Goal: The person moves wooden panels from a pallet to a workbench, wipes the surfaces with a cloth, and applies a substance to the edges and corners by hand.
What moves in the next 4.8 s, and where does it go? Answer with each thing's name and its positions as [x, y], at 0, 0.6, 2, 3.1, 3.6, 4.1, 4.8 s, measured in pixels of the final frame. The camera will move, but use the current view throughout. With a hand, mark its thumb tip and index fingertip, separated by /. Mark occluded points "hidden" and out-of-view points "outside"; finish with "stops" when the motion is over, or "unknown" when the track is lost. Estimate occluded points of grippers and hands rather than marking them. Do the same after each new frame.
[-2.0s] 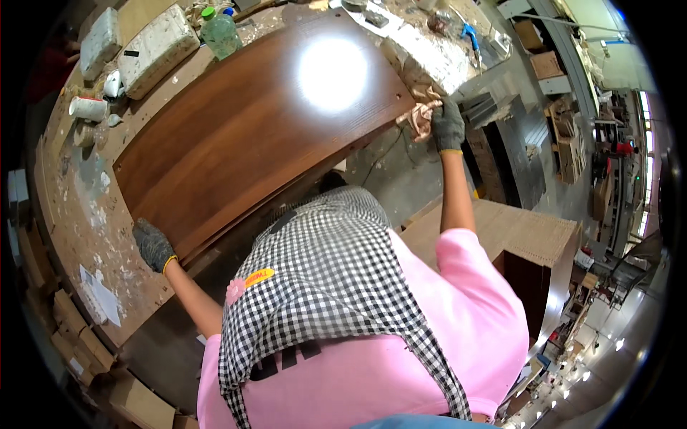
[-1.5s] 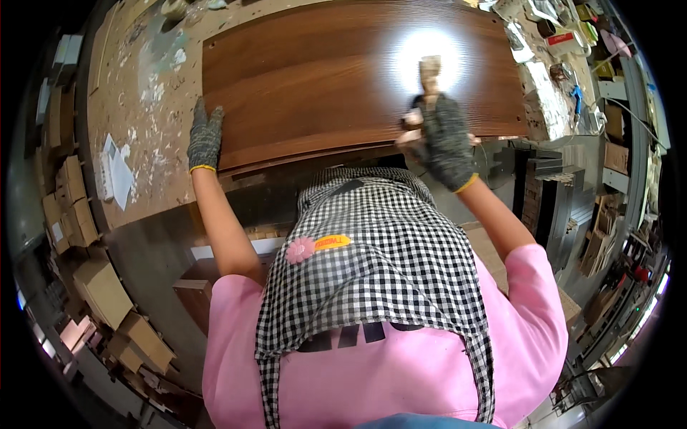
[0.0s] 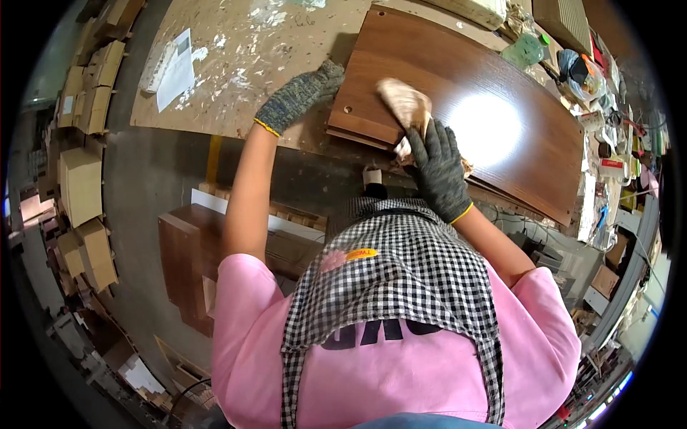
brown wooden panel: [462, 113] [466, 103] [486, 114] [489, 130] [485, 129] [482, 129] [480, 140]
stained beige cloth: [411, 116] [493, 105] [376, 35] [584, 216] [429, 118] [575, 217] [554, 238]
left hand: [322, 84]/[339, 72] [289, 135]/[298, 125] [329, 104]/[323, 92] [308, 98]/[303, 85] [307, 99]/[303, 84] [299, 103]/[297, 88] [303, 132]/[294, 122]
right hand: [410, 159]/[411, 124] [512, 99]/[522, 85] [373, 65]/[367, 42] [587, 223]/[588, 220] [435, 157]/[429, 141] [568, 240]/[567, 240] [551, 244]/[552, 244]

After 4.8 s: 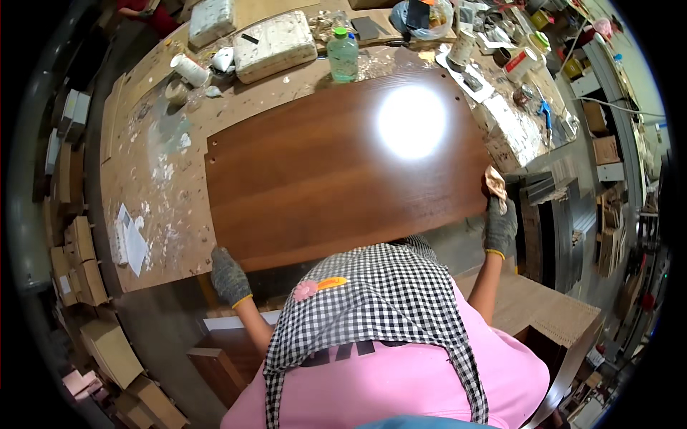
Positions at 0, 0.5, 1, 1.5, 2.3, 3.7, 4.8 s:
brown wooden panel: [349, 169] [351, 185] [334, 142] [322, 133] [323, 137] [342, 156] [345, 159]
stained beige cloth: [495, 186] [532, 186] [548, 120] [376, 28] [303, 42] [527, 115] [225, 184]
left hand: [224, 253]/[216, 248] [194, 263]/[199, 256] [138, 220]/[142, 222] [122, 177]/[136, 158] [120, 178]/[136, 165] [212, 198]/[210, 190] [200, 231]/[189, 227]
right hand: [494, 194]/[498, 192] [538, 179]/[535, 164] [568, 99]/[567, 82] [357, 24]/[370, 21] [309, 55]/[315, 28] [532, 113]/[534, 109] [239, 189]/[228, 177]

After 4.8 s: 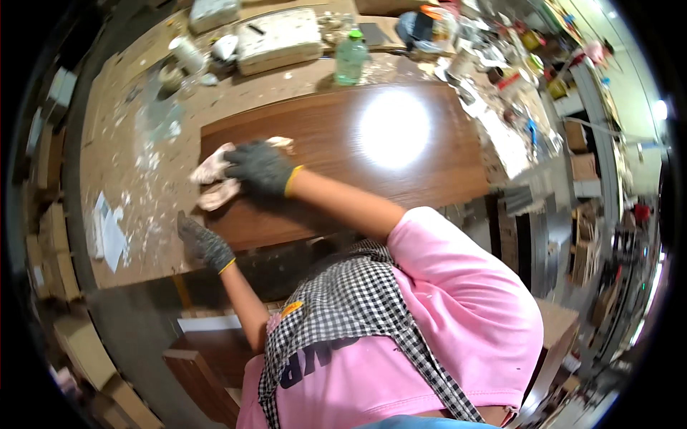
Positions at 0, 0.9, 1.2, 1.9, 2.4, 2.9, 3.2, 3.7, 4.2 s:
brown wooden panel: [346, 161] [345, 166] [328, 157] [328, 157] [339, 156] [345, 165] stops
stained beige cloth: [222, 175] [484, 158] [502, 120] [259, 245] [212, 142] [325, 115] [471, 133] [484, 148] [489, 149]
left hand: [190, 224]/[177, 219] [197, 215]/[192, 206] [205, 240]/[199, 224] [172, 262]/[167, 251] [220, 226]/[213, 216] [211, 230]/[206, 222] [202, 233]/[192, 227] [233, 196]/[216, 194] [223, 198]/[209, 196]
right hand: [237, 182]/[227, 168] [486, 185]/[486, 177] [491, 142]/[491, 127] [275, 228]/[263, 202] [214, 142]/[213, 133] [355, 146]/[345, 131] [478, 154]/[480, 148] [488, 167]/[481, 158] [517, 157]/[517, 155]

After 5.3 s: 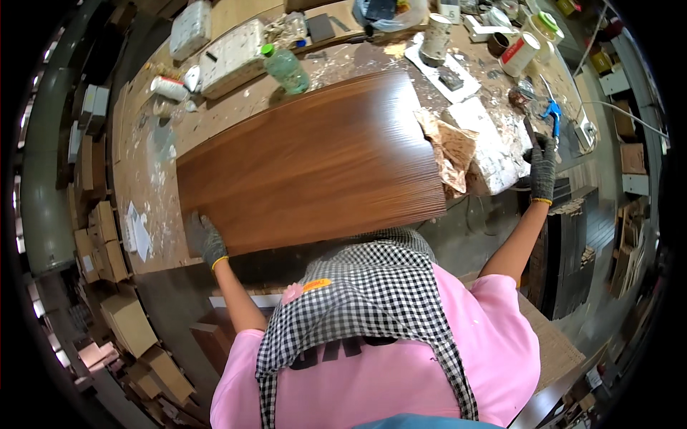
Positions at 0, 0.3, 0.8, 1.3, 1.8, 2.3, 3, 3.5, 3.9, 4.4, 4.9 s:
brown wooden panel: [311, 169] [293, 175] [277, 181] [276, 179] [266, 185] [259, 186] [253, 188] [239, 194] [225, 199] [216, 197] [210, 201]
thin metal scraper blade: [530, 132] [403, 124] [377, 116] [329, 127] [307, 116] [314, 111] [263, 127] [255, 124] [212, 147] [186, 155] [192, 162]
left hand: [203, 218]/[196, 214] [206, 214]/[198, 209] [206, 215]/[197, 210] [207, 215]/[197, 211] [208, 214]/[199, 209] [209, 214]/[199, 209] [204, 243]/[192, 255] [207, 243]/[195, 253] [206, 242]/[195, 252] [210, 241]/[198, 247] [208, 241]/[198, 246]
right hand: [533, 144]/[531, 136] [414, 135]/[413, 120] [380, 126]/[388, 114] [331, 132]/[338, 119] [310, 130]/[315, 115] [312, 125]/[321, 109] [264, 136]/[266, 122] [256, 134]/[261, 123] [212, 153]/[217, 146] [188, 157]/[190, 153] [192, 169]/[196, 165]

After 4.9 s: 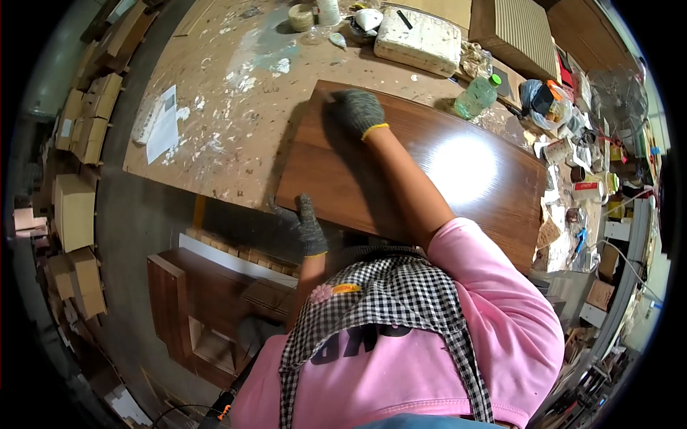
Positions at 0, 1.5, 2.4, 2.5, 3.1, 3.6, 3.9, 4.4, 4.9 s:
brown wooden panel: [413, 172] [417, 175] [417, 176] [418, 175] [418, 174] [425, 183] [424, 178] stops
stained beige cloth: [547, 231] [547, 231] [547, 231] [547, 231] [547, 231] [547, 231] [547, 231] [540, 223] [584, 233]
thin metal scraper blade: [332, 99] [396, 111] [370, 100] [362, 111] [351, 133] [580, 219] [558, 237] [564, 239] [564, 239]
left hand: [305, 196]/[275, 193] [301, 197]/[274, 195] [301, 195]/[274, 194] [301, 195]/[273, 193] [296, 196]/[267, 196] [284, 192]/[258, 193] [278, 191]/[256, 192] [269, 192]/[250, 191] [260, 189]/[252, 178]
right hand: [330, 106]/[331, 104] [392, 118]/[398, 108] [368, 106]/[373, 98] [361, 116]/[363, 107] [353, 138]/[351, 136] [578, 218]/[580, 216] [556, 245]/[559, 240] [532, 233]/[531, 227] [589, 232]/[595, 219]

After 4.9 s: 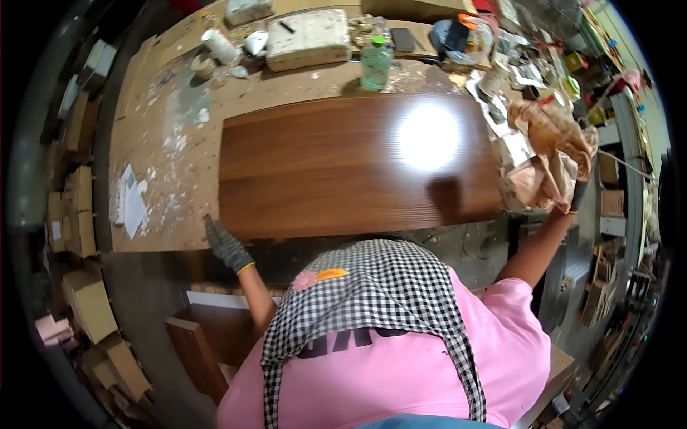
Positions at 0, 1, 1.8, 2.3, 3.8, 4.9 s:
brown wooden panel: [360, 166] [359, 168] [364, 170] [369, 166] [421, 156] [421, 156]
stained beige cloth: [550, 156] [245, 156] [501, 168] [513, 181] stops
small stained pad: [497, 114] [497, 114] [497, 114] [501, 119] [441, 153] [470, 150]
left hand: [216, 226]/[208, 218] [223, 225]/[220, 215] [214, 221]/[209, 210] [228, 218]/[218, 210] [462, 165]/[444, 149] [486, 161]/[474, 142]
right hand: [558, 152]/[560, 136] [272, 168]/[266, 152] [492, 183]/[493, 177] [509, 115]/[511, 117] [526, 78]/[534, 67] [505, 92]/[505, 97]

